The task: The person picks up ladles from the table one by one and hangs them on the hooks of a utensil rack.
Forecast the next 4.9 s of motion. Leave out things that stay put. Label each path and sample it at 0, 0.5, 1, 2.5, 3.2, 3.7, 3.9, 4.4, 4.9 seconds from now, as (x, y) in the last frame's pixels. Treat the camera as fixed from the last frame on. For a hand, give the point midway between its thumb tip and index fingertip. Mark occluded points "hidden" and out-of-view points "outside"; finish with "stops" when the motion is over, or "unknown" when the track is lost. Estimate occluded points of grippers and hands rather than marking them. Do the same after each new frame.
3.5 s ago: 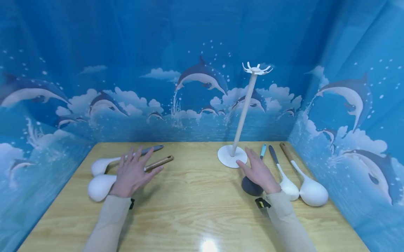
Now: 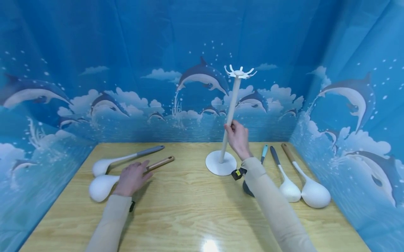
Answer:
white utensil rack: (230, 121) (219, 124) (212, 127) (207, 131) stops
white ladle with wooden handle: (132, 174) (132, 174) (132, 174) (134, 171) (136, 169) (146, 160) (150, 156) (161, 149) (163, 139)
left hand: (149, 168) (144, 172) (139, 174) (142, 167) (144, 164) (155, 153) (159, 152) (167, 145) (169, 133)
right hand: (224, 123) (214, 128) (207, 132) (201, 137) (200, 136) (203, 127) (212, 114) (226, 77) (212, 77)

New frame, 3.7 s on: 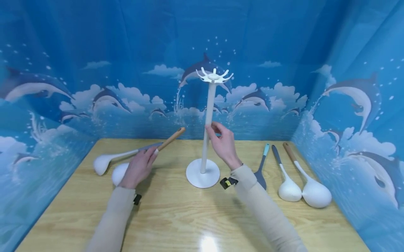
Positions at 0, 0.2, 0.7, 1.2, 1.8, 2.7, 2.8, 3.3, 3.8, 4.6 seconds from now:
white ladle with wooden handle: (147, 157) (151, 153) (162, 146) (165, 136) (172, 122) (179, 111) (180, 110) (182, 109) stops
left hand: (156, 150) (160, 149) (168, 142) (170, 130) (175, 118) (184, 103) (184, 102) (186, 100) stops
right hand: (205, 124) (214, 111) (229, 74) (215, 74) (214, 76) stops

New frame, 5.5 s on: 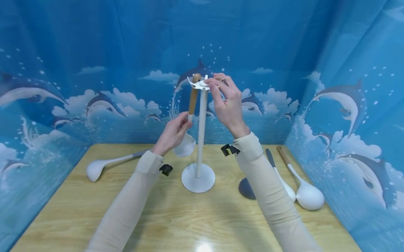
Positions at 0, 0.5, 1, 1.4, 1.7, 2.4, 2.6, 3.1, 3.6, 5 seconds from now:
white ladle with grey handle: (122, 158) (122, 158) (122, 158) (122, 158) (122, 158) (122, 158) (125, 158) (126, 158) (127, 161) (133, 153)
left hand: (192, 118) (193, 122) (194, 122) (192, 123) (183, 126) (140, 157) (137, 157) (135, 157) (137, 159) (140, 147)

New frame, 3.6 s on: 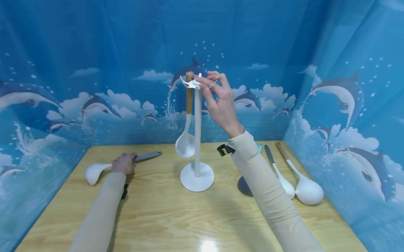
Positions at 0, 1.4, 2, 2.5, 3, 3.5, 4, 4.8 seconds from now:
white ladle with grey handle: (123, 162) (128, 154) (135, 144) (137, 142) (142, 138) (144, 136) (146, 130) (150, 122)
left hand: (135, 160) (137, 148) (143, 138) (145, 135) (146, 131) (148, 128) (151, 125) (154, 115)

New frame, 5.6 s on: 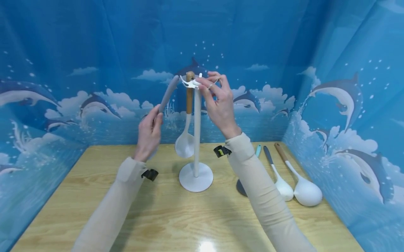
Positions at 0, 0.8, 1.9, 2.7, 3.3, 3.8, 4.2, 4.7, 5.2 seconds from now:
white ladle with grey handle: (158, 115) (161, 113) (172, 120) (175, 121) stops
left hand: (163, 109) (165, 105) (174, 115) (178, 121) (178, 118) (178, 104) (179, 89) (181, 82) (188, 77)
right hand: (198, 82) (197, 82) (197, 83) (197, 82) (197, 82) (197, 82) (197, 82) (199, 82) (219, 95)

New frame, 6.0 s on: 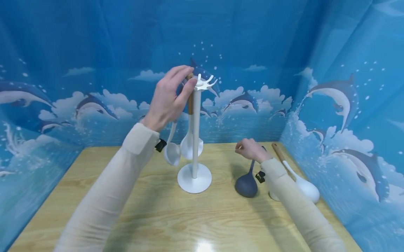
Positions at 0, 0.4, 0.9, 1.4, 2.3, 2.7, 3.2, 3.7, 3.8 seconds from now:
dark ladle with teal handle: (251, 171) (251, 171) (251, 170) (252, 170) (245, 163) (238, 151) (231, 135) (227, 122) (226, 122)
right hand: (234, 151) (247, 160) (250, 162) (253, 165) (242, 157) (235, 147) (230, 135) (225, 125) (225, 124)

